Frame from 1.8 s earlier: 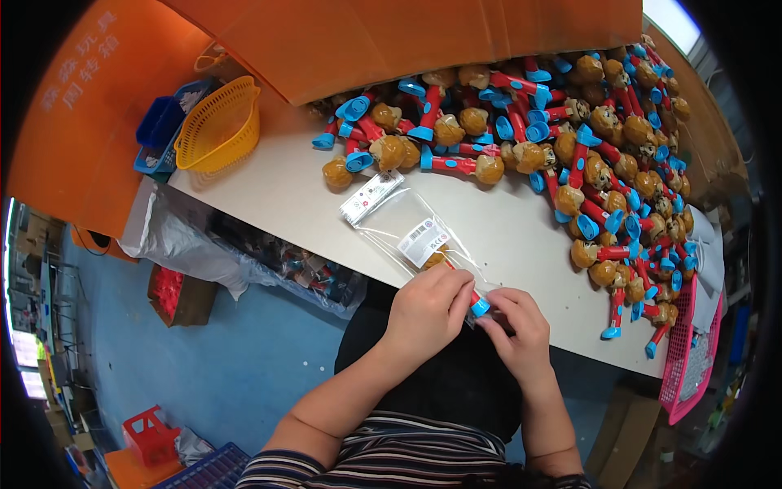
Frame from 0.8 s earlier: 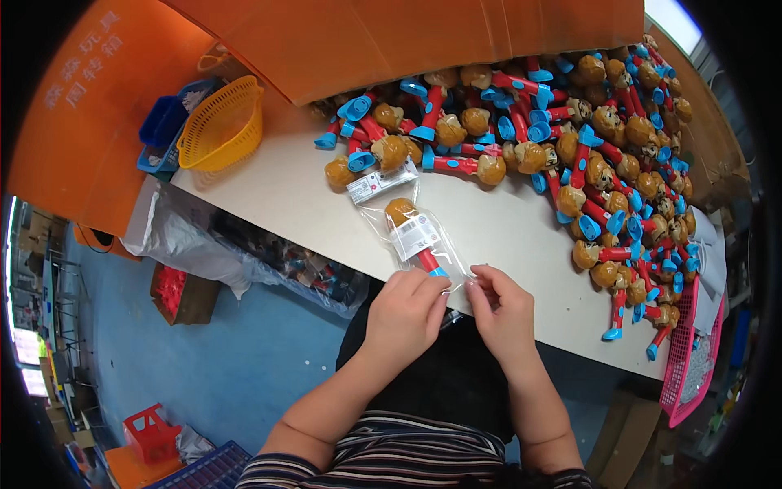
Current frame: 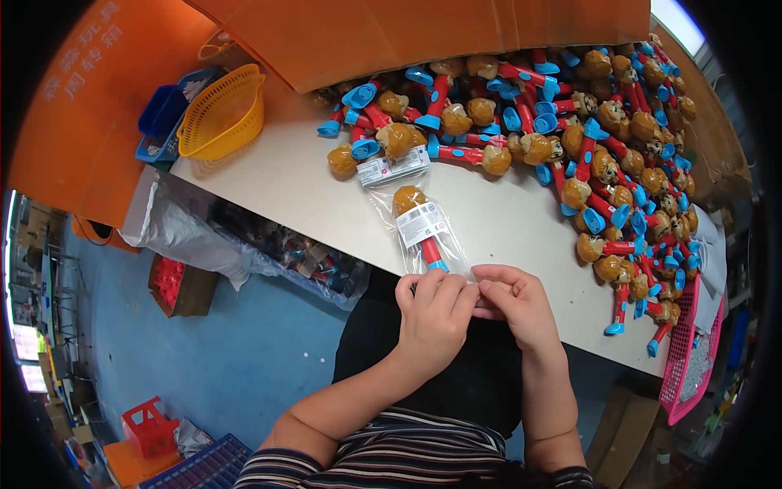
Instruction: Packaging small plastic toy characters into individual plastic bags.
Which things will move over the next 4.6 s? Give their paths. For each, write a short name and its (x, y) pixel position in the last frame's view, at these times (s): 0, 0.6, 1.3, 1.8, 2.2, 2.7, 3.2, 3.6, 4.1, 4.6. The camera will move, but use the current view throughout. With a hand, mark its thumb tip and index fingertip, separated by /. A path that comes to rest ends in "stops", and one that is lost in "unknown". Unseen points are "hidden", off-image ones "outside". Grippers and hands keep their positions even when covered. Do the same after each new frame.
red toy with brown head and blue base: (422, 229) (418, 227) (417, 235) (426, 231) (423, 232) (421, 230) (419, 232) (421, 234) (420, 246) (425, 243)
clear plastic bag with printed header: (415, 219) (415, 216) (415, 228) (424, 226) (418, 225) (417, 224) (414, 227) (417, 229) stops
left hand: (469, 300)/(472, 289) (464, 300)/(466, 293) (418, 333)/(402, 329) (194, 114)/(204, 111) (221, 102)/(215, 101) (423, 311)/(445, 290) (422, 319)/(426, 310) (423, 313)/(420, 307) (418, 309)/(419, 308) (412, 296)/(419, 289)
right hand: (483, 282)/(472, 271) (480, 277)/(474, 268) (479, 277)/(483, 270) (487, 278)/(492, 272) (484, 281)/(488, 277) (492, 282)/(487, 259) (477, 290)/(471, 279) (476, 290)/(479, 279) stops

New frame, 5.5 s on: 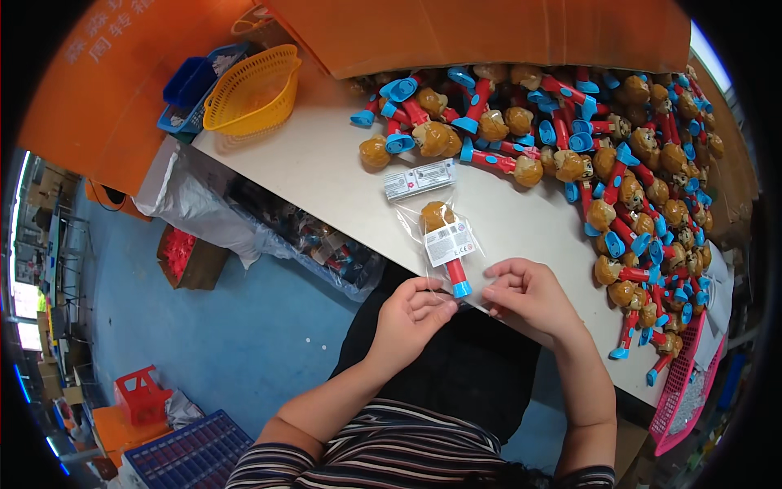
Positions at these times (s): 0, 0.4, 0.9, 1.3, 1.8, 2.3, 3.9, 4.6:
red toy with brown head and blue base: (448, 247) (447, 267) (334, 298) hidden hidden hidden hidden hidden
clear plastic bag with printed header: (442, 236) (443, 255) (335, 287) hidden hidden hidden hidden hidden
stack of clear plastic bags: (689, 401) (689, 401) (689, 401) (689, 401) (689, 401) (669, 400) hidden (516, 341)
left hand: (444, 301)/(442, 291) (432, 314)/(432, 307) (323, 327)/(325, 316) (300, 236)/(310, 234) (334, 271)/(326, 262) (380, 249)/(353, 219) (448, 245)/(448, 222) (504, 351)/(522, 294)
right hand: (489, 290)/(488, 282) (477, 309)/(478, 313) (350, 338)/(354, 336) (377, 330)/(382, 320) (692, 374)/(694, 370) (676, 405)/(678, 413) unknown

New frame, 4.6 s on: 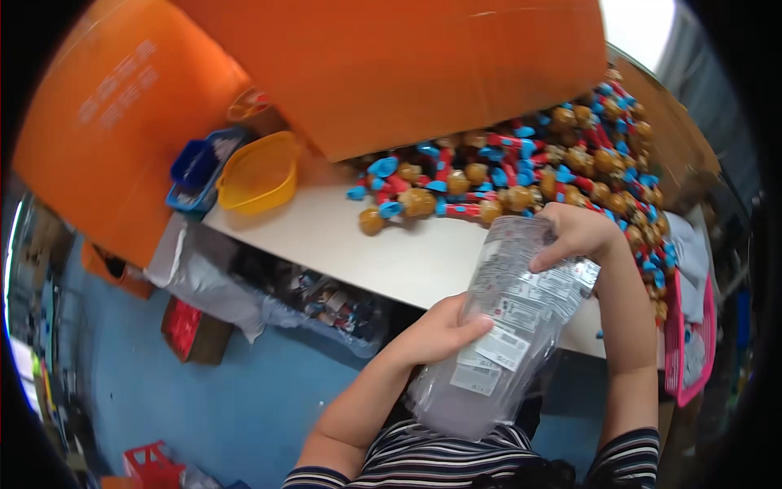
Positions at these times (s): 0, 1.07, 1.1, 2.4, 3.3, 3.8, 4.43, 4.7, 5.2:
stack of clear plastic bags: (501, 324) (345, 255) stops
yellow plastic basket: (259, 174) (255, 173) (254, 173) (268, 189) (269, 190) (255, 199) (288, 199) stops
clear plastic bag with printed header: hidden hidden hidden (423, 241) (392, 259) (358, 235) (425, 259) (467, 272) (467, 281)
left hand: (496, 338)/(500, 297) (268, 211)/(258, 191) (269, 209)/(261, 193) (295, 230)/(268, 209) (307, 230)/(281, 209) (273, 242)/(259, 232) (456, 289)/(441, 255) (484, 301)/(480, 283) (491, 314)/(492, 292)
right hand: (537, 270)/(521, 249) (362, 248)/(368, 250) (361, 247)/(368, 249) (469, 237)/(466, 242) (431, 259)/(431, 257) (385, 215)/(386, 224) (493, 277)/(483, 280) (501, 292)/(495, 296) (504, 297)/(503, 308)

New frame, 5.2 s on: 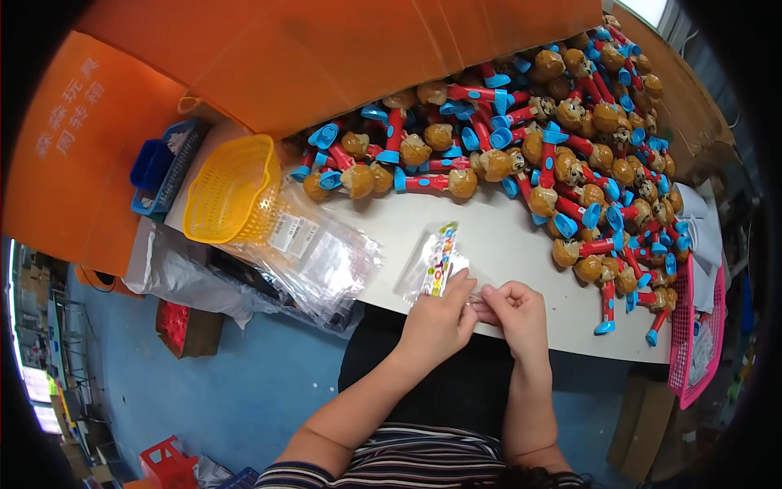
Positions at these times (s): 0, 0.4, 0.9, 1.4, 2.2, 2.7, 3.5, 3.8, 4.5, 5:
clear plastic bag with printed header: (440, 269) (457, 259) (448, 252) (437, 235) (430, 274) (429, 274) (464, 260) (470, 260) (447, 272) (451, 253)
red toy with brown head and blue base: (586, 249) (586, 249) (584, 250) (512, 307) (520, 313) (538, 335) (515, 337) (524, 328) (492, 307) (468, 273)
left hand: (469, 309)/(470, 283) (459, 294)/(456, 289) (461, 289)/(455, 266) (466, 277)/(463, 259) (486, 282)/(487, 277) (491, 292)/(494, 286) (496, 317)/(499, 310) (507, 322)/(513, 312) (508, 331)/(513, 323) (504, 325)/(510, 313)
right hand: (485, 289)/(485, 301) (584, 274)/(590, 260) (594, 259)/(592, 239) (530, 311)/(531, 305) (515, 332)/(528, 318) (532, 360)/(544, 345) (526, 358)/(538, 344) (520, 351)/(536, 339) (508, 339)/(524, 335) (502, 328)/(506, 320)

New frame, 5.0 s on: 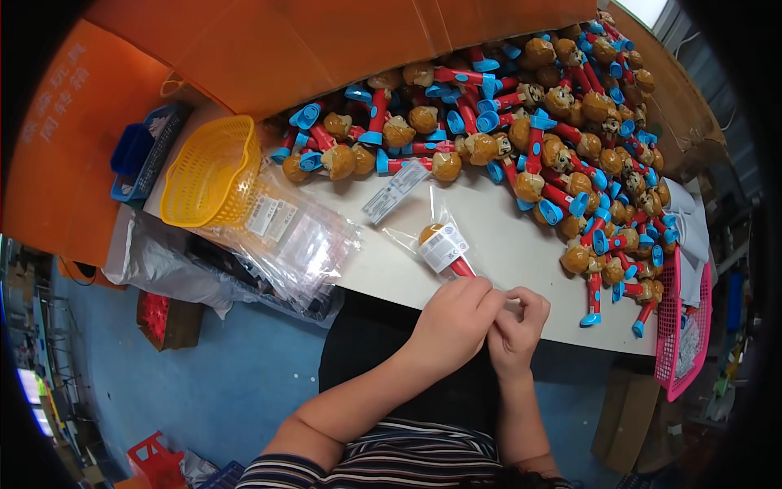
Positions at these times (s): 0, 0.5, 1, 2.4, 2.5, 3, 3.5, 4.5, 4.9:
clear plastic bag with printed header: (434, 238) (418, 247) (428, 242) (417, 249) (420, 250) (418, 247) (426, 242) (410, 247) (421, 251)
red toy with brown head and blue base: (452, 258) (432, 255) (440, 255) (422, 259) (424, 259) (420, 256) (428, 249) (414, 255) (423, 256)
left hand: (489, 313)/(495, 300) (491, 314)/(496, 303) (487, 320)/(496, 304) (467, 342)/(470, 328) (469, 338)/(470, 325) (457, 335)/(458, 325) (262, 300)/(261, 307) (430, 333)/(439, 312) (414, 340)/(421, 330)
right hand: (486, 316)/(490, 308) (485, 307)/(486, 292) (491, 316)/(490, 300) (481, 316)/(474, 313) (479, 317)/(472, 318) (475, 310)/(466, 315) (475, 300)/(467, 304) (481, 306)/(472, 292) (474, 312)/(467, 305)

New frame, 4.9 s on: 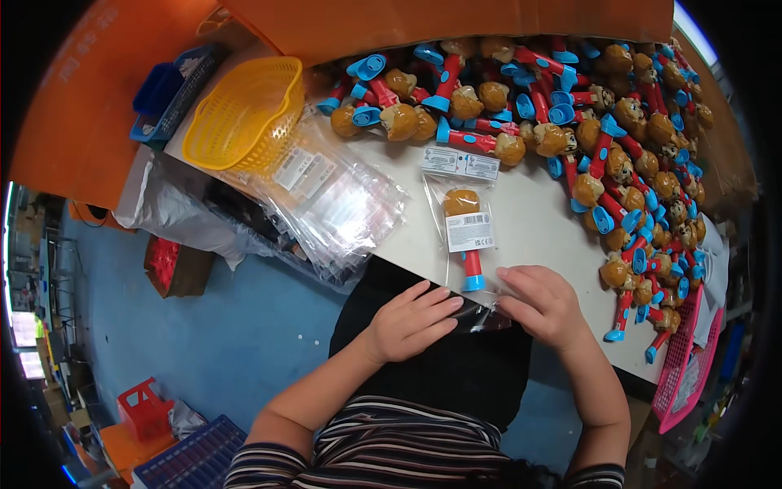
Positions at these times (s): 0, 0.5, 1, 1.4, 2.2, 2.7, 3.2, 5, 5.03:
red toy with brown head and blue base: (468, 238) (468, 245) (464, 248) (469, 245) (463, 254) (464, 258) (465, 257) hidden hidden
left hand: (442, 324)/(454, 317) (442, 318)/(454, 313) (444, 329)/(458, 322) (438, 329)/(464, 321) (436, 323)/(439, 318) (444, 320)/(447, 315) (437, 312)/(439, 308) (271, 236)/(273, 242) (271, 234)/(271, 238)
right hand: (510, 306)/(506, 298) (507, 311)/(504, 302) (503, 319)/(501, 312) (503, 321)/(501, 312) (500, 316)/(508, 315) (499, 309)/(499, 296) (500, 305)/(499, 306) (509, 298)/(503, 305) unknown

